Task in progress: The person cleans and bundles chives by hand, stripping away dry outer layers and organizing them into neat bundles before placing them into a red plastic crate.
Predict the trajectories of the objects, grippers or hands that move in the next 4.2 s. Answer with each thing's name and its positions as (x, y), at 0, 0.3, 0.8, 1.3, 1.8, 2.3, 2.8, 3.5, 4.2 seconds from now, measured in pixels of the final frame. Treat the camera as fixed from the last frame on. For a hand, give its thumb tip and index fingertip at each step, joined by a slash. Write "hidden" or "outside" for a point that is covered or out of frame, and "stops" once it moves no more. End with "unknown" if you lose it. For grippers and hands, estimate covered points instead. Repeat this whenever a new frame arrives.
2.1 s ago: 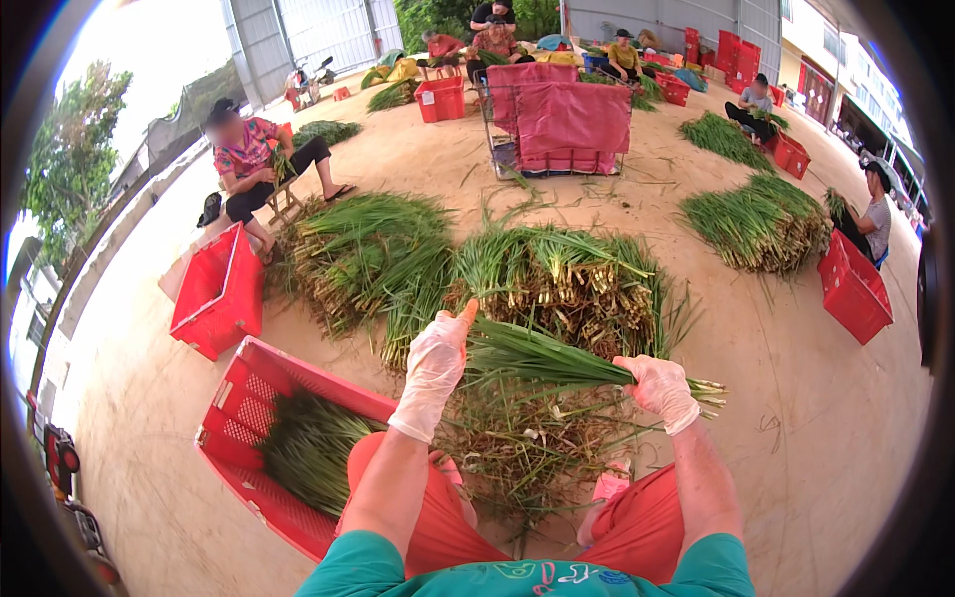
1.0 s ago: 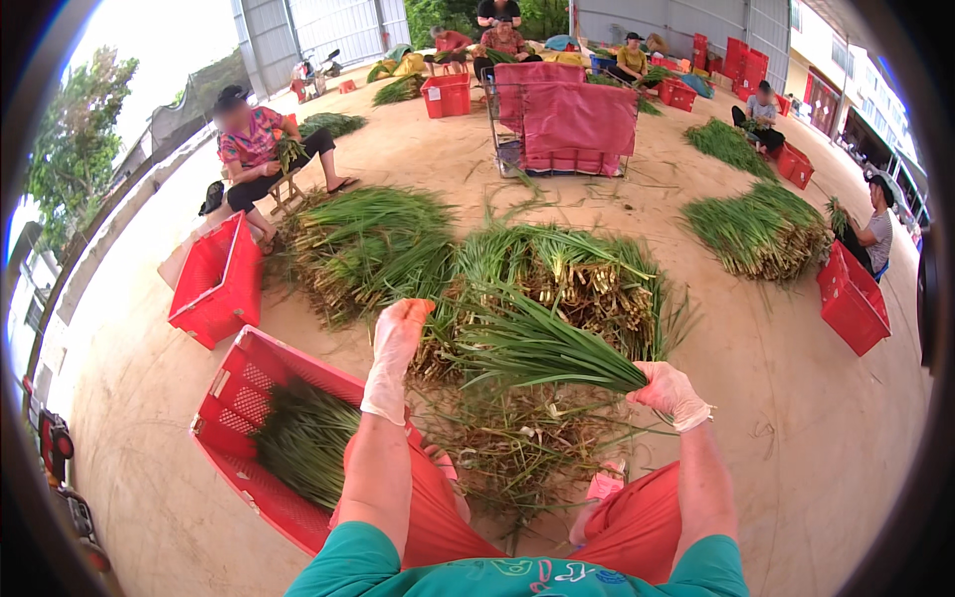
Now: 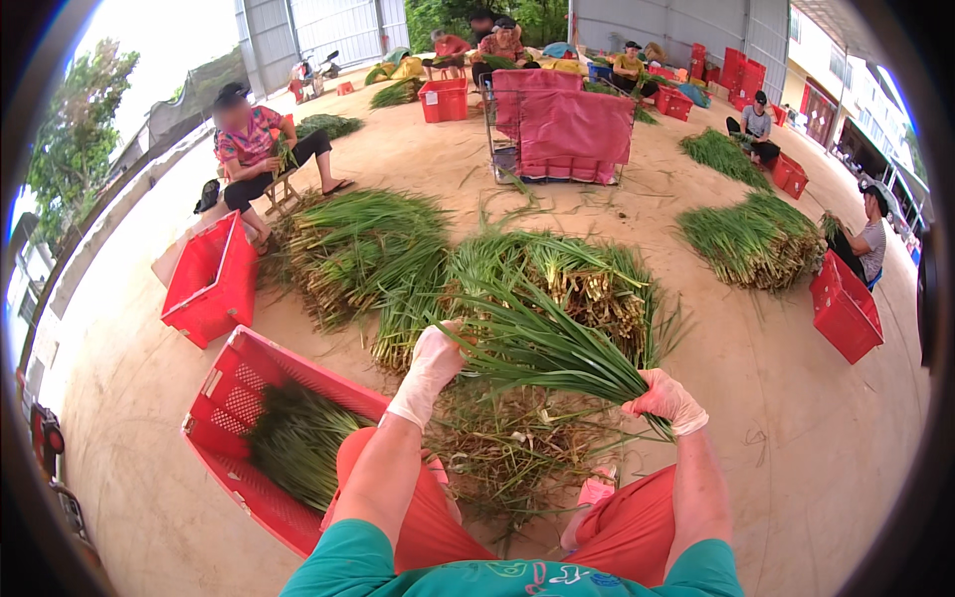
left hand: (463, 340)/(468, 332) (421, 321)/(434, 326) (481, 339)/(485, 333) (415, 323)/(418, 313) (443, 308)/(458, 318) (464, 337)/(464, 331) (478, 331)/(483, 334) (477, 336)/(486, 331) (445, 316)/(453, 323)

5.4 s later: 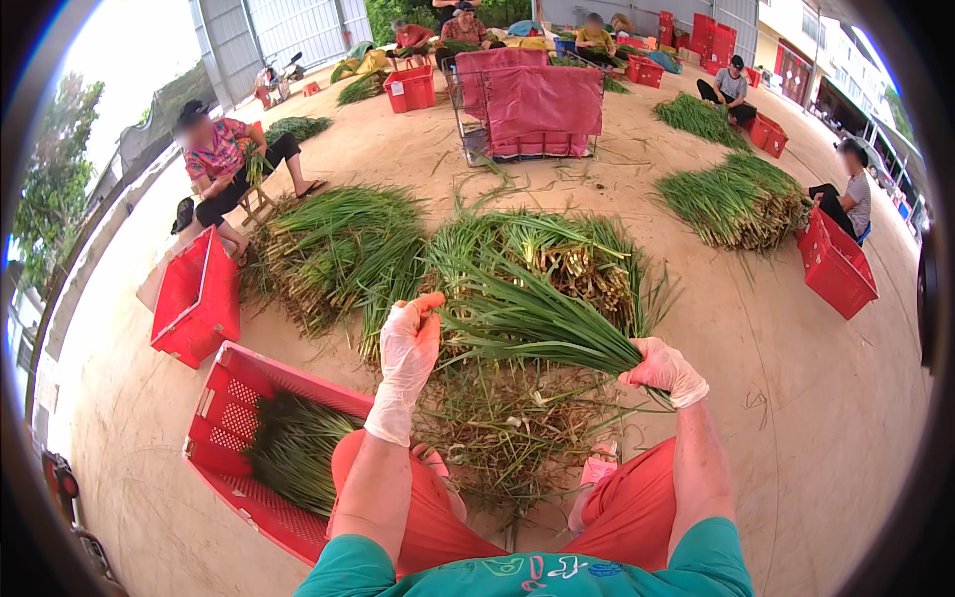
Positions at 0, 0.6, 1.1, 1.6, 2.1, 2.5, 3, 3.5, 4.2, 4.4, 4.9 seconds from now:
bunch of green chives: (567, 331) (574, 332) (574, 327) (573, 330) (581, 325) (590, 321) (585, 327) (588, 321) (604, 307) (605, 304) (561, 337)
left hand: (433, 316)/(436, 297) (400, 302)/(414, 309) (432, 317)/(429, 305) (426, 304)/(438, 310) (416, 325)/(415, 300) (408, 311)/(424, 318) (437, 313)/(445, 312) (432, 343)/(439, 319) (417, 333)/(404, 333) (444, 340)/(438, 338) (500, 349)/(504, 346)
right hand: (623, 379)/(613, 360) (626, 383)/(619, 368) (628, 384)/(629, 374) (630, 388)/(629, 376) (630, 387)/(639, 369) (633, 386)/(643, 366) (632, 384)/(638, 368) (634, 383)/(647, 359) (638, 373)/(633, 358) (635, 371)/(631, 355) (607, 388)/(600, 369)

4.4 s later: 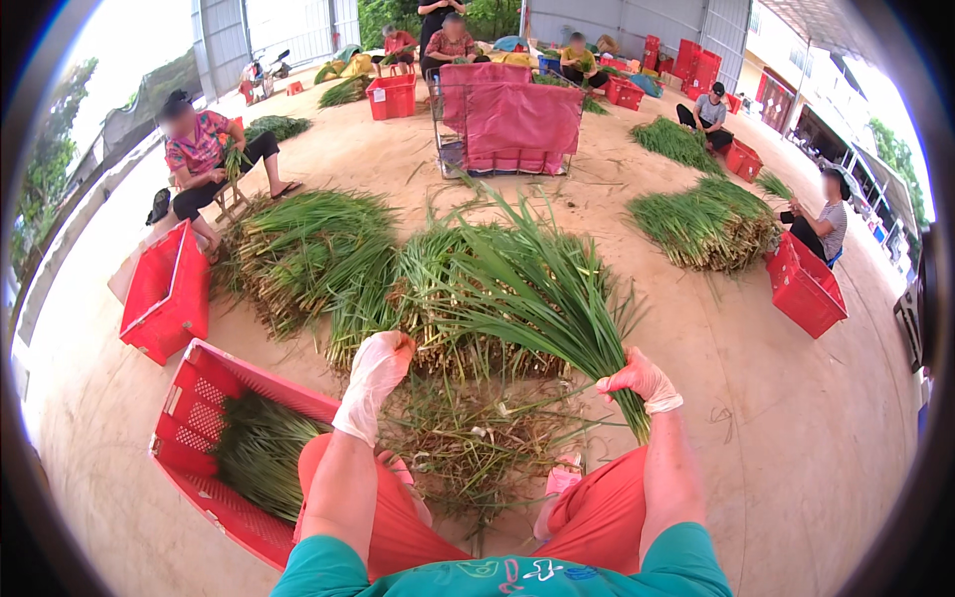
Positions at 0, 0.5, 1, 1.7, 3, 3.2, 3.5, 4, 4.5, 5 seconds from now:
bunch of green chives: (573, 318) (529, 348) (508, 323) (483, 335) (520, 359) (519, 361) (546, 350) (556, 348) (546, 363) (546, 352)
left hand: (414, 347)/(407, 345) (468, 359)/(472, 355) (512, 390)/(510, 358) (504, 369)/(510, 351) (454, 341)/(453, 339) (461, 356)/(462, 352) (404, 367)/(410, 364) (405, 318)/(399, 292) (417, 323)/(421, 318) (324, 292)/(337, 296)
right hand: (601, 384)/(597, 369) (573, 399)/(566, 381) (529, 384)/(530, 360) (497, 412)/(492, 350) (548, 391)/(547, 370) (546, 394)/(547, 376) (578, 386)/(578, 367) (598, 387)/(599, 374) (585, 395)/(582, 375) (576, 389)/(575, 372)

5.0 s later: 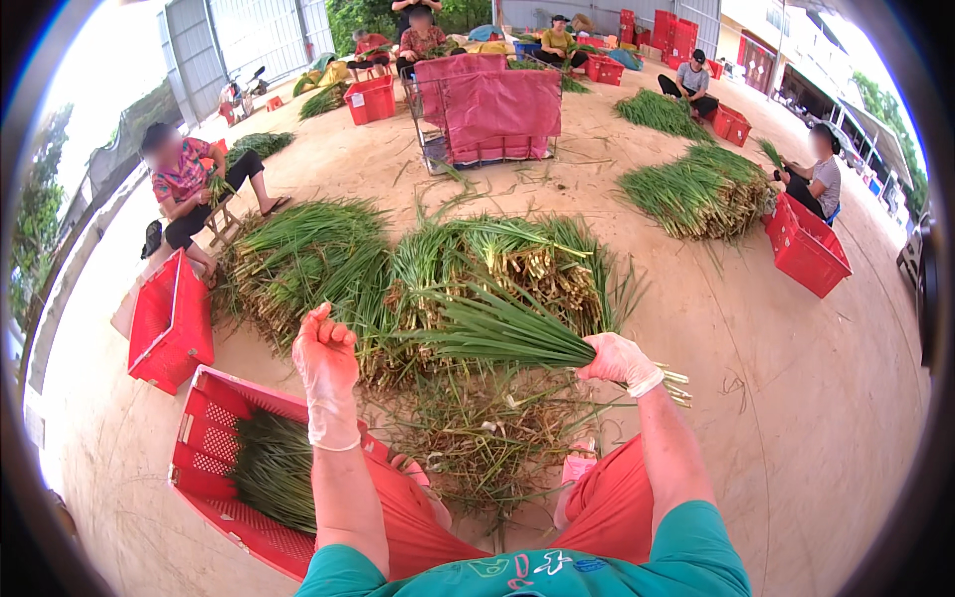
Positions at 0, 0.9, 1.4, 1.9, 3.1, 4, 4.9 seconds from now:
bunch of green chives: (548, 340) (545, 351) (573, 294) (609, 320) (636, 316) stops
left hand: (317, 305)/(330, 307) (420, 334)/(418, 330) (386, 318)/(385, 309) (513, 392)/(505, 360) (498, 366)/(509, 366) (511, 392)/(513, 395) (519, 383)/(526, 364)
right hand: (581, 375)/(579, 358) (585, 385)/(580, 368) (578, 345)/(580, 336) (621, 292)/(615, 290) (675, 284)/(661, 278) (653, 289)/(647, 288) (676, 288)/(665, 283)

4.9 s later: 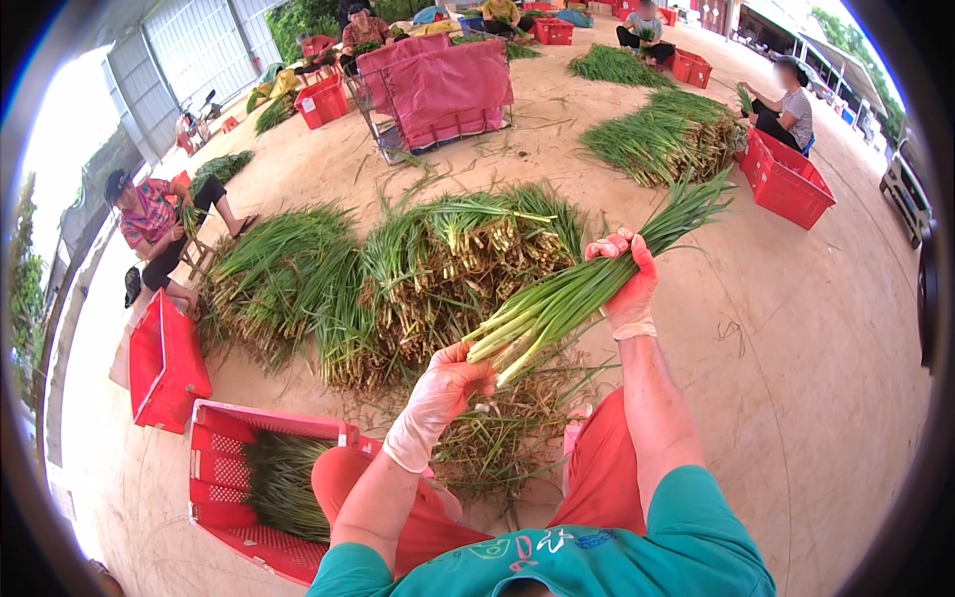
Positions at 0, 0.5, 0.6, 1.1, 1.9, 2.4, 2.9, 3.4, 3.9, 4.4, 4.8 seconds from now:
bunch of green chives: (597, 279) (574, 277) (573, 276) (598, 269) (567, 282) (559, 286) (557, 281) (552, 274) (551, 282) (508, 279) (518, 289)
left hand: (491, 365)/(496, 344) (473, 343)/(484, 328) (473, 342)/(490, 332) (447, 343)/(447, 340) (477, 353)/(480, 332) (453, 357)/(466, 332) (471, 360)/(472, 348) (469, 349)/(473, 346) (466, 368)/(435, 312) (484, 392)/(495, 362) (457, 377)/(454, 329)
right hand: (641, 241)/(630, 237) (613, 236)/(605, 245) (604, 237)/(599, 243) (606, 239)/(603, 241) (568, 253)/(564, 255) (566, 251)/(560, 252) (566, 253)/(562, 251) (543, 257)/(537, 257) (559, 254)/(551, 252) (547, 254)/(512, 257) (502, 287)/(495, 283)

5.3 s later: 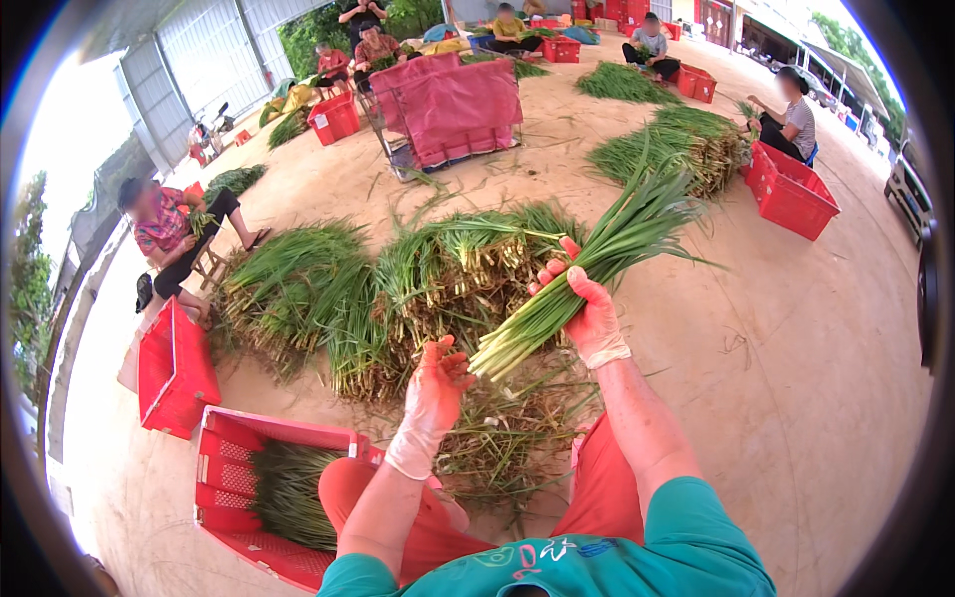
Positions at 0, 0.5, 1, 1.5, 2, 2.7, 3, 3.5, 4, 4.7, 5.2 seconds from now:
bunch of green chives: (582, 279) (555, 279) (524, 304) (493, 323) (493, 317) (479, 334) (477, 338) (484, 333) (509, 320) (524, 309) (583, 289)
left hand: (422, 344)/(450, 342) (467, 362)/(465, 332) (496, 365)/(496, 344) (469, 360)/(474, 360) (383, 340)/(385, 335) (475, 357)/(477, 361) (482, 372)/(478, 361) (485, 367)/(484, 367) (477, 361)/(478, 361) (501, 377)/(493, 356) (451, 400)/(450, 393)
right hand: (575, 275)/(566, 241) (530, 296)/(521, 274) (503, 316)/(496, 308) (490, 321)/(472, 339) (494, 317)/(471, 342) (489, 327)/(471, 369) (484, 326)/(464, 371) (494, 314)/(466, 342) (502, 302)/(488, 308) (499, 310)/(499, 305) (575, 264)/(570, 270)

